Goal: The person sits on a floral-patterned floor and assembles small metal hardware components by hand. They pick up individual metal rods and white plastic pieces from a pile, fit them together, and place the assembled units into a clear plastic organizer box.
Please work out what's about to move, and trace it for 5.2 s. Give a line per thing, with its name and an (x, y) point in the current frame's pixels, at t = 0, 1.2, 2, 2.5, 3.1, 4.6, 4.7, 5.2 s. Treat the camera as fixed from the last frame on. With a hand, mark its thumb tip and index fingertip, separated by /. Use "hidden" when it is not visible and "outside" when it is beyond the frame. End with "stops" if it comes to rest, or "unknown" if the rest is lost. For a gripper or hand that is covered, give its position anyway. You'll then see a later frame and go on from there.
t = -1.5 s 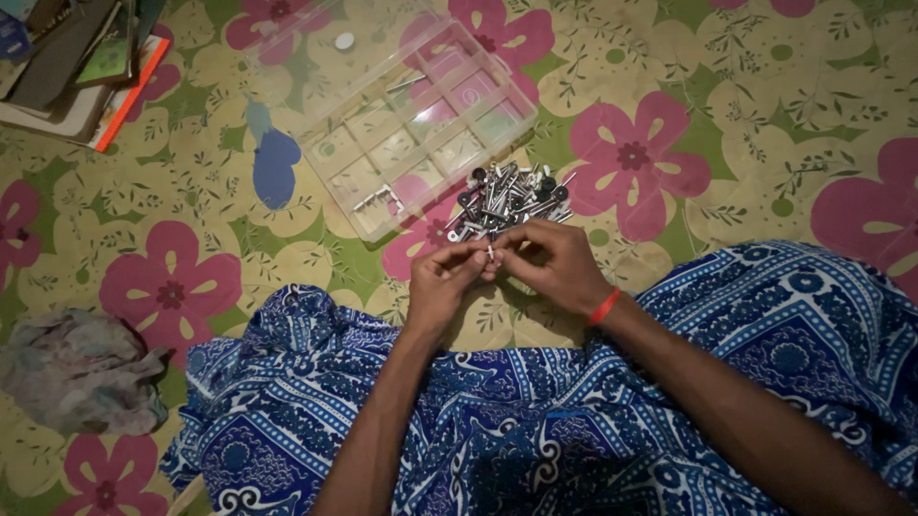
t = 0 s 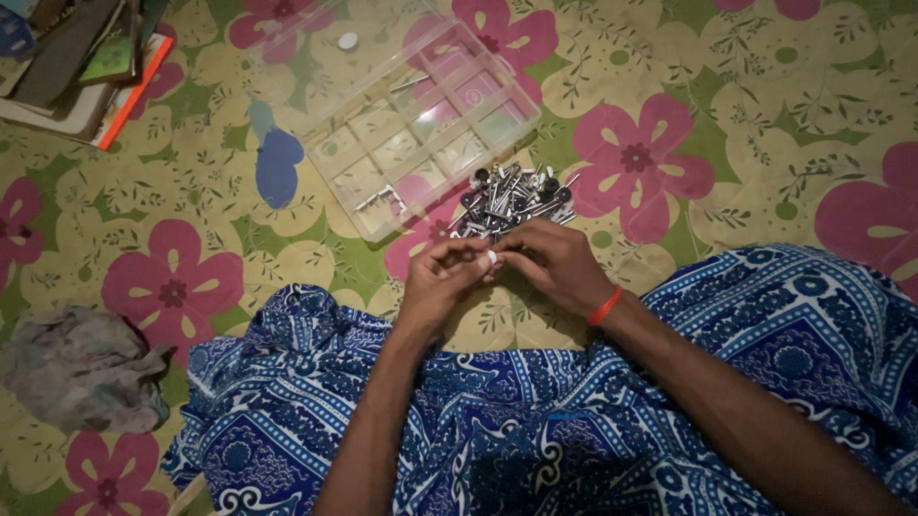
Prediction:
metal pin with white plastic wheel: (492, 258) (388, 194) stops
left hand: (483, 262)/(484, 245) (380, 218)/(374, 193) (369, 201)/(350, 186) (473, 263)/(450, 219) (475, 268)/(451, 218) (473, 250)/(458, 208) (474, 237)/(457, 197) (481, 219)/(469, 192)
right hand: (503, 259)/(501, 246) (503, 262)/(493, 245) (528, 249)/(534, 227) (539, 234)/(546, 196) (554, 235)/(565, 202) (492, 252)/(498, 209) (493, 251)/(499, 200) (492, 249)/(509, 203)

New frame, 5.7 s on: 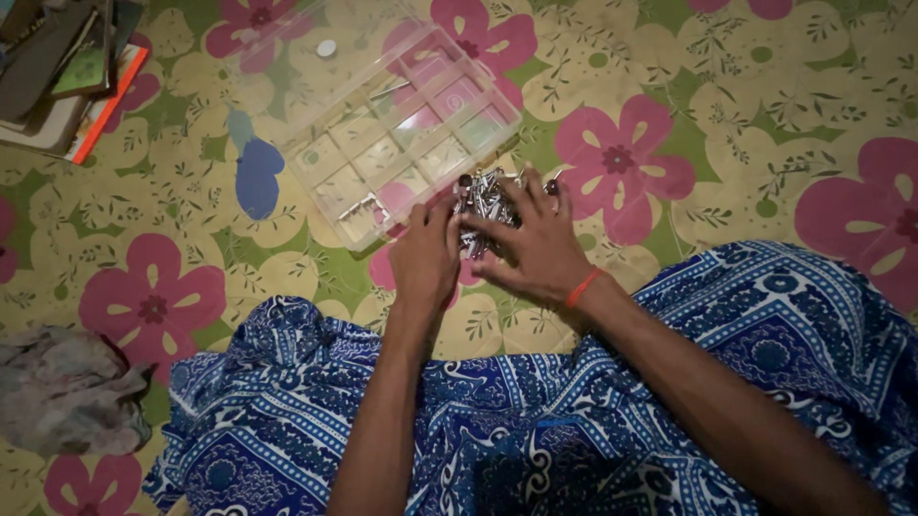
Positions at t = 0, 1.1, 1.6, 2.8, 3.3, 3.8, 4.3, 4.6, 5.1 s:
left hand: (456, 220)/(453, 198) (452, 221)/(445, 218) (456, 225)/(449, 221) (443, 234)/(434, 207) (434, 236)/(433, 222) (441, 248)/(441, 239) (437, 263)/(438, 256) (444, 262)/(447, 245) (458, 285)/(472, 258)
right hand: (474, 269)/(464, 221) (472, 276)/(457, 245) (477, 264)/(473, 224) (476, 267)/(463, 241) (482, 266)/(486, 216) (500, 253)/(509, 231) (508, 245)/(510, 228) (499, 260)/(494, 253) (490, 262)/(484, 228)

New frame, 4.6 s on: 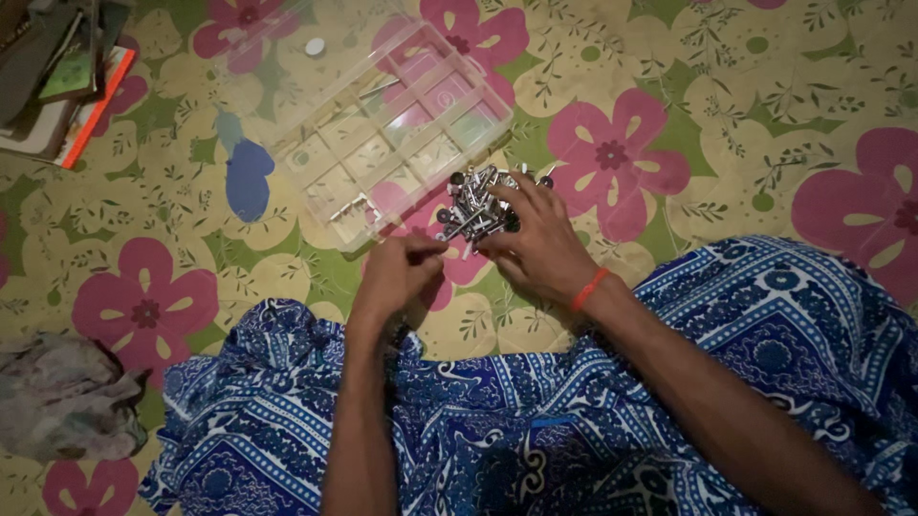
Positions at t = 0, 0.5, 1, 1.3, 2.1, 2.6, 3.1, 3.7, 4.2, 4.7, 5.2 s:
small white plastic wheel and pin: hidden hidden hidden hidden (454, 277) (457, 258) (473, 257) stops
left hand: (437, 262)/(440, 245) (451, 286)/(466, 258) (454, 286)/(473, 250) (454, 286)/(470, 243) (455, 279)/(454, 268) (449, 263)/(452, 257) (469, 260)/(473, 252) (463, 255)/(458, 247) (461, 259)/(433, 263) (466, 257)/(434, 266) (470, 258)/(468, 244)
right hand: (492, 259)/(487, 252) (483, 262)/(477, 227) (482, 264)/(480, 236) (480, 261)/(476, 218) (498, 253)/(494, 239) (497, 248)/(492, 223) (481, 262)/(478, 246) (484, 257)/(478, 242) (487, 261)/(480, 250) stops

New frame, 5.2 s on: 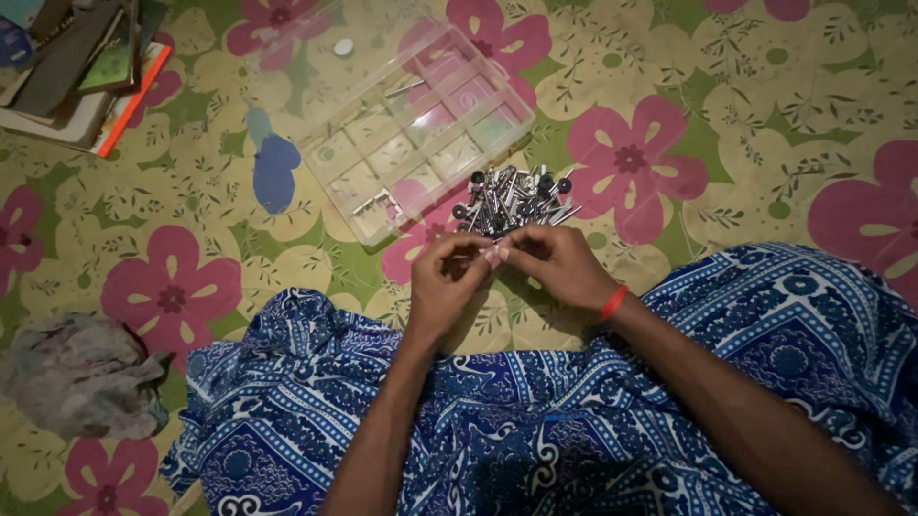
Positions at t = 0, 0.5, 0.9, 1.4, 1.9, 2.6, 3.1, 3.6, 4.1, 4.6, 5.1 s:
small white plastic wheel and pin: (496, 251) (499, 254) (496, 254) (495, 261) (489, 258) (493, 262) (488, 265) (489, 264) (487, 260) (489, 259) (486, 269)
left hand: (491, 256)/(489, 242) (491, 263)/(494, 242) (486, 256)/(490, 238) (484, 269)/(487, 249) (483, 269)/(479, 254) (489, 268)/(482, 258) (483, 270)/(479, 265) (480, 272)/(478, 258) (478, 271)/(478, 253) (483, 268)/(483, 254) (485, 273)/(485, 263)
right hand: (505, 253)/(499, 249) (503, 256)/(495, 256) (505, 251)/(495, 254) (505, 257)/(500, 261) (502, 258)/(496, 256) (502, 259)/(502, 262) (508, 261)/(497, 262) (506, 261)/(483, 256) (499, 263)/(488, 255) (499, 265)/(489, 254) (503, 274)/(487, 260)

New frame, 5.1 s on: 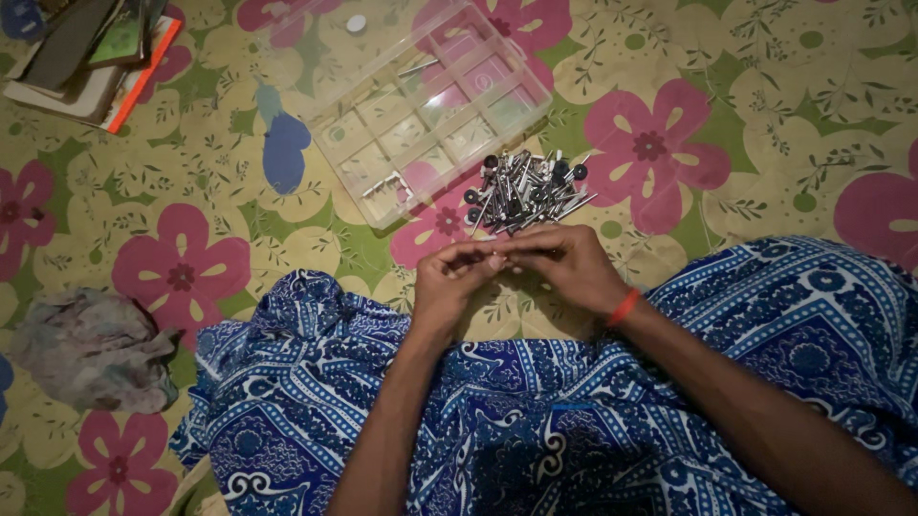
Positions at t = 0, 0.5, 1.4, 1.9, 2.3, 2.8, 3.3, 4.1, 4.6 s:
left hand: (496, 259)/(497, 249) (492, 254)/(500, 248) (497, 256)/(504, 248) (496, 261)/(509, 258) (490, 252)/(502, 250) (498, 255)/(495, 233) stops
right hand: (515, 261)/(499, 246) (513, 256)/(509, 238) (518, 249)/(522, 238) (521, 260)/(523, 247) (511, 260)/(519, 248) (514, 251)/(520, 239) (516, 245)/(518, 237) stops

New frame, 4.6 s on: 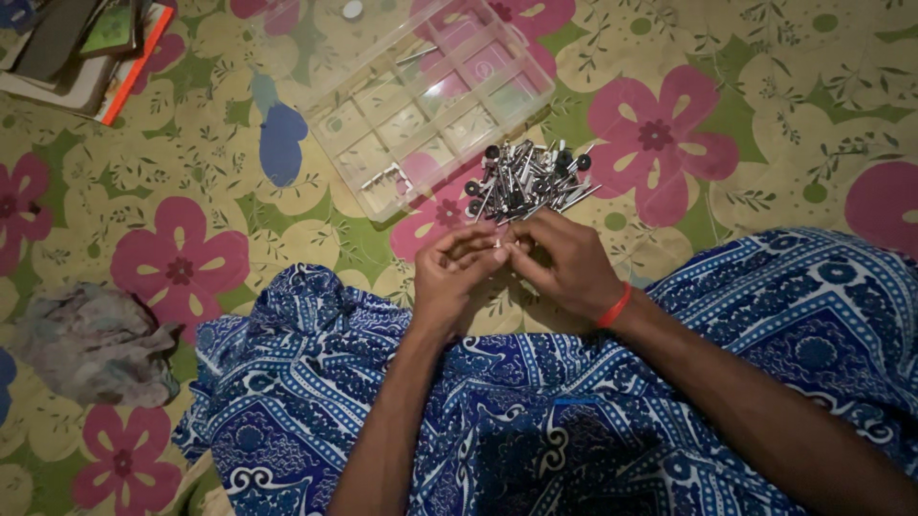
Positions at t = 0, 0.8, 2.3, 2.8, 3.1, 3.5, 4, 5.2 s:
small white plastic wheel and pin: (498, 244) (500, 256) (503, 254) (498, 246) (496, 241) (496, 242) (494, 244) (392, 172)
left hand: (499, 255)/(491, 226) (493, 258)/(491, 243) (502, 249)/(495, 246) (495, 253)/(494, 240) (492, 254)/(495, 234) (487, 247)/(494, 234) (487, 250)/(490, 239) (383, 201)/(382, 195)
right hand: (508, 254)/(511, 235) (510, 258)/(514, 246) (510, 255)/(510, 246) (509, 248)/(503, 246) (510, 246)/(498, 247) (509, 248)/(507, 235) (510, 246)/(506, 231) (519, 263)/(511, 255)

